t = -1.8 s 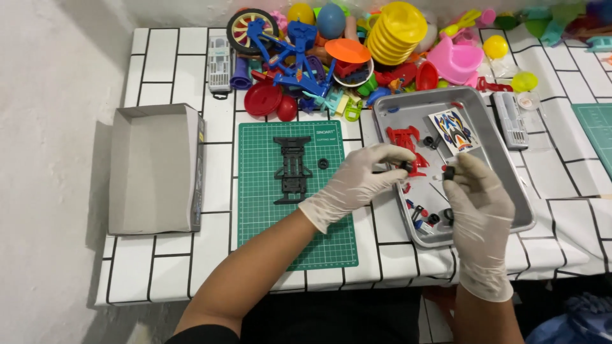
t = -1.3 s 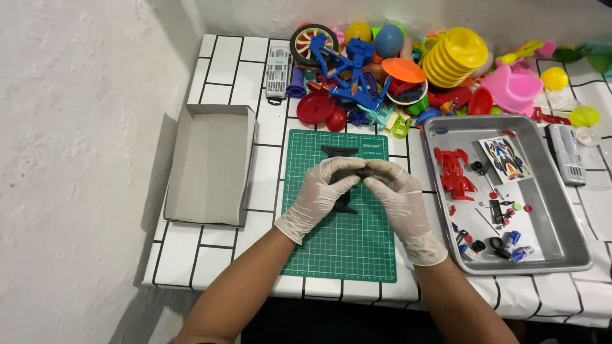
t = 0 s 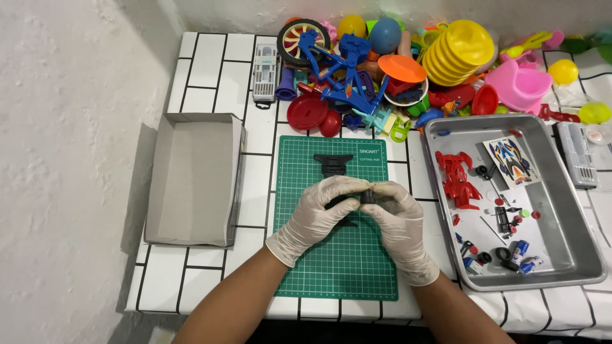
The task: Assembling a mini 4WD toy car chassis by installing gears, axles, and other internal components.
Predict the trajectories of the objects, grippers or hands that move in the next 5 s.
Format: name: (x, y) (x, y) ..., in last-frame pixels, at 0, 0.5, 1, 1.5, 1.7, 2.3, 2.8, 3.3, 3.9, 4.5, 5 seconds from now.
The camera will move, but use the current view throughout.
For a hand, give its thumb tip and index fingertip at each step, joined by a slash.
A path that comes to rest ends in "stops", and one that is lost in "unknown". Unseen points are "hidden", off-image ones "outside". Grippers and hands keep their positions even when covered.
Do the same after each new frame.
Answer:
black toy wheel with tire: (503, 253) (503, 253) (503, 253) (503, 253) (503, 253) (503, 253) (503, 253) (505, 256) (521, 251) (457, 198) (371, 182)
black wheel hub: (484, 258) (484, 258) (484, 258) (484, 258) (484, 258) (484, 258) (484, 258) (484, 258) (461, 228) (433, 191) (366, 181)
left hand: (363, 201)/(367, 183) (364, 201)/(365, 185) (364, 201)/(363, 185) (363, 200)/(358, 178) (362, 198)/(357, 170) (352, 200)/(350, 182) (347, 194)/(344, 179) (426, 234)/(424, 220) (481, 253)/(486, 253) (431, 196)/(436, 179) (367, 184)/(364, 174)
right hand: (358, 206)/(370, 188) (364, 203)/(370, 192) (362, 203)/(364, 195) (365, 199)/(375, 179) (368, 194)/(381, 175) (377, 191)/(376, 189) (415, 206)/(413, 205) (508, 256)/(506, 250) (508, 253)/(504, 237) (452, 209)/(464, 184) (367, 191)/(376, 175)

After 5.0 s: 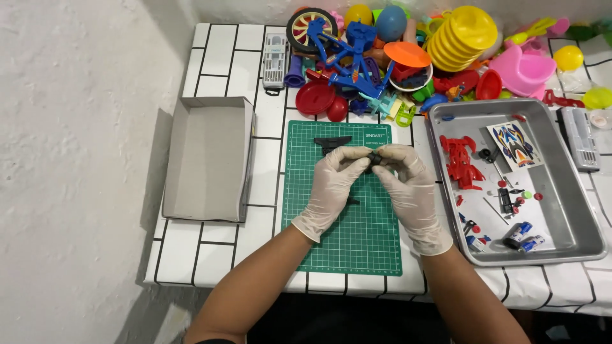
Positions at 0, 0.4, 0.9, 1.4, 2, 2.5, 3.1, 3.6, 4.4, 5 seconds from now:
black toy wheel with tire: (375, 159) (375, 161) (384, 169) (381, 171) (378, 168) (390, 157) (379, 170) stops
black toy wheel with tire: (512, 244) (512, 244) (512, 244) (512, 244) (512, 244) (512, 244) (512, 244) (512, 244) (512, 207) (509, 177)
left hand: (371, 160)/(369, 152) (372, 163)/(370, 155) (382, 177)/(379, 158) (382, 179)/(379, 163) (375, 169)/(373, 161) (374, 163)/(368, 141) (343, 150)/(347, 137) (402, 182)/(407, 170) (479, 150)/(493, 144) (490, 152)/(501, 140)
right hand: (372, 167)/(380, 152) (369, 171)/(380, 156) (376, 174)/(382, 159) (375, 177)/(382, 168) (377, 172)/(380, 166) (390, 161)/(399, 148) (384, 176)/(386, 166) (521, 227)/(517, 221) (510, 212)/(509, 212) (501, 187)/(512, 169)

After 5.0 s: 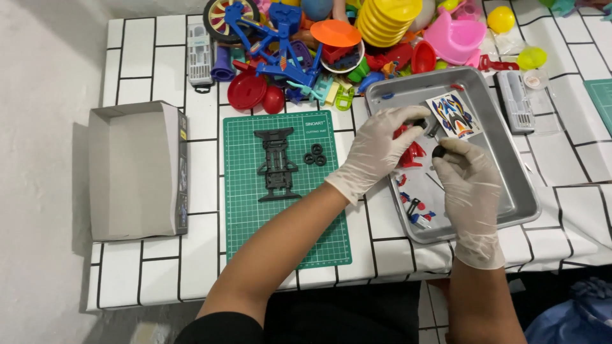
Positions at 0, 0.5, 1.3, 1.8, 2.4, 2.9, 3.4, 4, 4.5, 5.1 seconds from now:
black toy wheel with tire: (439, 152) (302, 149) (290, 153) (290, 154) (291, 153) (293, 151) (292, 150) (293, 153) (293, 154) (295, 158)
black wheel hub: (419, 122) (309, 145) hidden hidden hidden hidden hidden hidden hidden hidden
left hand: (418, 128)/(427, 115) (307, 146)/(305, 134) (293, 152)/(293, 142) (294, 154)/(293, 146) (294, 154)/(292, 146) (295, 153)/(296, 143) (302, 159)/(296, 141) (303, 162)/(296, 143) stops
right hand: (434, 163)/(443, 143) (309, 158)/(317, 138) (300, 162)/(307, 144) (300, 164)/(306, 146) (302, 163)/(307, 148) (299, 164)/(306, 147) (303, 161)/(308, 146) (305, 159)/(308, 149) (307, 159)/(310, 149) (307, 165)/(310, 155)

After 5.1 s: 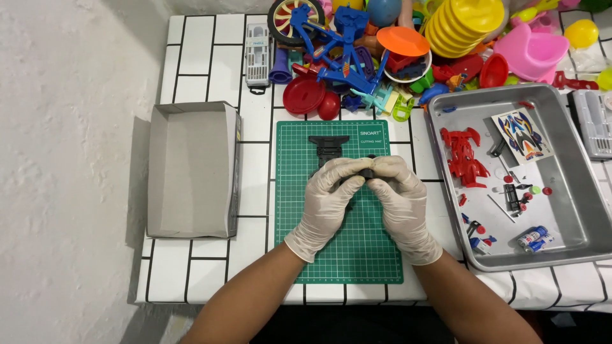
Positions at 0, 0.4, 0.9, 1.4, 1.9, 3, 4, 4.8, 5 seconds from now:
black toy wheel with tire: (366, 174) (365, 170) (363, 174) (394, 150) (381, 165) hidden hidden (379, 171) (379, 171)
left hand: (367, 177)/(366, 160) (366, 172)/(367, 159) (362, 175)/(352, 152) (348, 164)/(345, 145) (350, 168)/(352, 160) (347, 182)/(344, 145) (299, 184)/(304, 156) unknown
right hand: (368, 179)/(371, 168) (369, 174)/(369, 165) (371, 176)/(378, 154) (392, 155)/(402, 140) (386, 171)/(383, 162) (368, 182)/(361, 153) (357, 178)/(355, 159) (364, 173)/(370, 147) (370, 177)/(374, 152)

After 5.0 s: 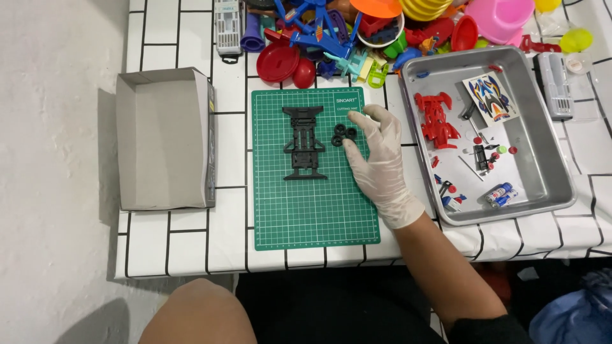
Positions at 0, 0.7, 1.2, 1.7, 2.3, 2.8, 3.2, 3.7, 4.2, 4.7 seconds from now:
thin metal axle: (473, 127) (473, 127) (473, 127) hidden hidden hidden (439, 142) (367, 158) (353, 150) (353, 150)
right hand: (347, 140)/(349, 114) (487, 154)/(480, 137) (473, 136)/(478, 117) (479, 134)/(466, 106) (480, 133)/(485, 138) (480, 128)/(483, 127) (440, 150)/(444, 136) (366, 165)/(361, 160) (356, 150)/(353, 144) (356, 150)/(354, 151)

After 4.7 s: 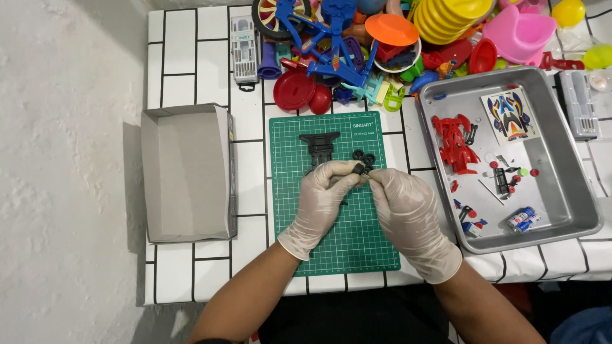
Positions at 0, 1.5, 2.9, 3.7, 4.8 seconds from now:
black toy wheel: (358, 154) (358, 154) hidden hidden (369, 185)
thin metal axle: (491, 191) (491, 191) (489, 187) (470, 197) (382, 199)
left hand: (361, 176)/(358, 167) (352, 165)/(353, 156) (362, 155)/(362, 141) (371, 177)/(358, 165) (366, 189)/(366, 175)
right hand: (372, 177)/(370, 178) (505, 188)/(499, 187) (494, 193)/(499, 193) (475, 203)/(469, 199) (383, 198)/(379, 194)

